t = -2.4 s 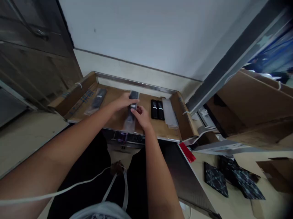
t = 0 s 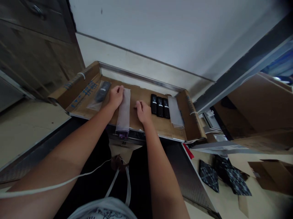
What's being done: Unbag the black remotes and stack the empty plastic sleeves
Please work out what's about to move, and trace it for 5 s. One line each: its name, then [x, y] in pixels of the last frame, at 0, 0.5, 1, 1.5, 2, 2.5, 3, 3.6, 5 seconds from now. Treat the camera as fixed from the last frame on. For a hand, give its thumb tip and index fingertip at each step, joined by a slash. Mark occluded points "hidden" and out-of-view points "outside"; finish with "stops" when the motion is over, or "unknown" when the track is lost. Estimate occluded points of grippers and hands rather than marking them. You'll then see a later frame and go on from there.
translucent plastic sleeve: [124, 111] [128, 107] [135, 105] [141, 104] [141, 102] [149, 103] [170, 110] [176, 113] [175, 112]
left hand: [122, 86]/[122, 93] [123, 85]/[119, 85] [122, 91]/[124, 89] [127, 92]/[128, 90] [126, 92]/[128, 89] [124, 91]/[126, 89] [124, 91]/[126, 90] stops
right hand: [139, 101]/[137, 102] [132, 107]/[132, 104] [147, 109]/[146, 110] [158, 110]/[163, 107] [158, 110]/[157, 108] [164, 113]/[166, 111] [169, 119]/[177, 117] [176, 120]/[188, 121] [171, 123]/[185, 122]

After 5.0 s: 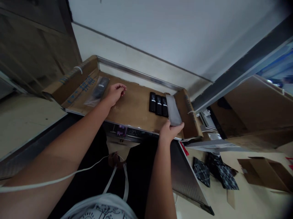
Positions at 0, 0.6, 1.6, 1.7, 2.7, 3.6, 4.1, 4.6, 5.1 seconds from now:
black remote with white label: [101, 88] [101, 88] [101, 88] [101, 88] [105, 90] [121, 89] [119, 94] stops
translucent plastic sleeve: [97, 92] [97, 92] [97, 92] [97, 92] [101, 95] [119, 97] [119, 101] stops
left hand: [124, 89]/[126, 88] [124, 89]/[126, 88] [125, 89]/[127, 88] [124, 89]/[126, 88] [113, 91]/[105, 88] [126, 86]/[123, 85] [123, 90]/[120, 89] stops
right hand: [169, 121]/[183, 121] [168, 120]/[178, 120] [141, 102]/[138, 104] [137, 97]/[135, 101] [139, 96]/[137, 100] [141, 96]/[139, 100] [142, 96]/[139, 99] [143, 96]/[140, 99] [140, 96]/[139, 98]

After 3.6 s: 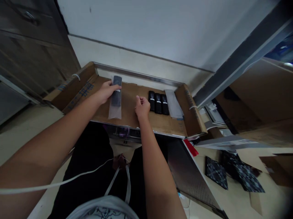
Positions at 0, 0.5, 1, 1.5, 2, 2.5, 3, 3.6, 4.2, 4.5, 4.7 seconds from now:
right hand: [138, 96]/[136, 100] [138, 96]/[136, 99] [139, 96]/[137, 99] [136, 97]/[136, 98] [138, 103]/[140, 97] [140, 103]/[141, 97] [140, 104]/[141, 96] [140, 104]/[142, 97] [140, 102]/[144, 95] [139, 103]/[144, 95] [137, 101]/[141, 96]

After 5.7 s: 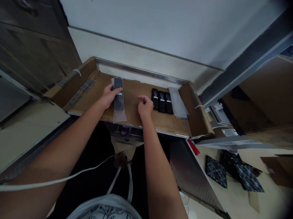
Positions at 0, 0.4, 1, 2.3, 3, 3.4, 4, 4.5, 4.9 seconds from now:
black remote with white label: [119, 94] [119, 94] [119, 94] [119, 94] [119, 94] [134, 93] [136, 94] [136, 94] [138, 90]
translucent plastic sleeve: [119, 100] [119, 101] [119, 101] [120, 101] [120, 101] [134, 102] [135, 102] [136, 101] [137, 95]
left hand: [122, 89]/[120, 88] [122, 89]/[120, 88] [122, 89]/[120, 87] [122, 89]/[120, 87] [122, 89]/[120, 87] [130, 79]/[130, 86] [119, 77]/[121, 85] [132, 73]/[130, 78] [138, 70]/[136, 73]
right hand: [142, 103]/[138, 97] [142, 102]/[138, 97] [141, 102]/[136, 99] [141, 102]/[137, 97] [140, 100]/[137, 98] [129, 100]/[131, 100] [131, 99]/[132, 100] [130, 99]/[131, 101] [129, 100]/[133, 98]

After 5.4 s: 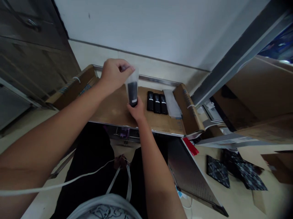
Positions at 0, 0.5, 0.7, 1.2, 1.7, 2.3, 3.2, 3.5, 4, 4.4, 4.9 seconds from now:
black remote with white label: [133, 94] [136, 93] [140, 93] [144, 98] [143, 99] stops
translucent plastic sleeve: [132, 86] [117, 97] [112, 100] [115, 104] [116, 104] [117, 106] [122, 101] [123, 102] [123, 104] [124, 102] [125, 101]
right hand: [128, 103]/[131, 99] [133, 101]/[137, 92] [137, 102]/[138, 93] [140, 100]/[141, 98] [140, 101]/[138, 97] [120, 108]/[121, 110] [141, 102]/[140, 104] [143, 104]/[142, 104] [144, 104]/[142, 105] [145, 102]/[144, 106] [144, 105]/[142, 110]

